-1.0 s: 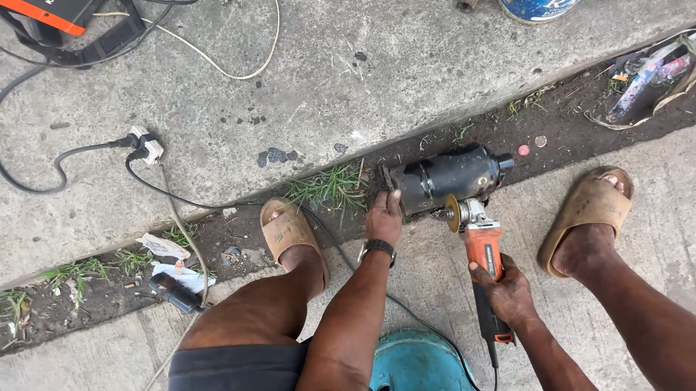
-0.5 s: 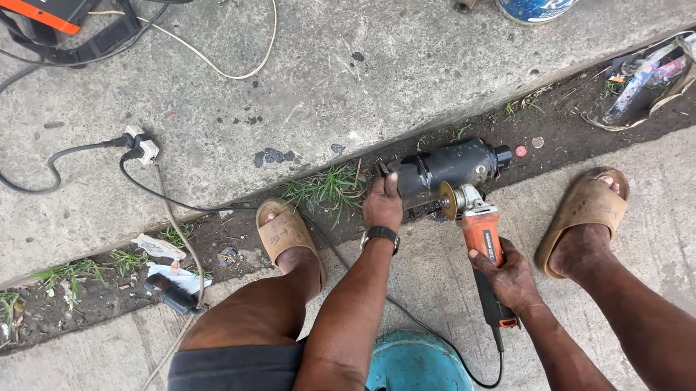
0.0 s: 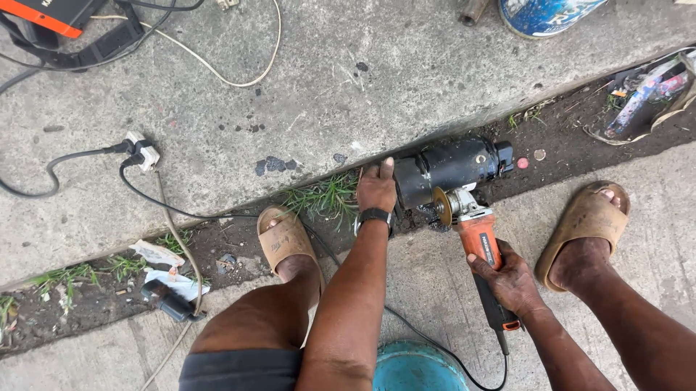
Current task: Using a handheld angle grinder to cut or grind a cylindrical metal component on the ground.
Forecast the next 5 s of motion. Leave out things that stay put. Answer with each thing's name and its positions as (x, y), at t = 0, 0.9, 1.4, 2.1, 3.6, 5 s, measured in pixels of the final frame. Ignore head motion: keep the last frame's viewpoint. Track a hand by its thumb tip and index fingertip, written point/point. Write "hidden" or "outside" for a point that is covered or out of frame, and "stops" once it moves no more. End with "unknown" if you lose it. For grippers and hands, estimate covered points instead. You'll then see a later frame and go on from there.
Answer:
orange and black angle grinder: (482, 250) (484, 234) stops
right hand: (467, 257)/(484, 245) (465, 245)/(484, 233) (457, 240)/(479, 230) (458, 240)/(480, 231) (456, 237)/(479, 227) (459, 241)/(482, 232)

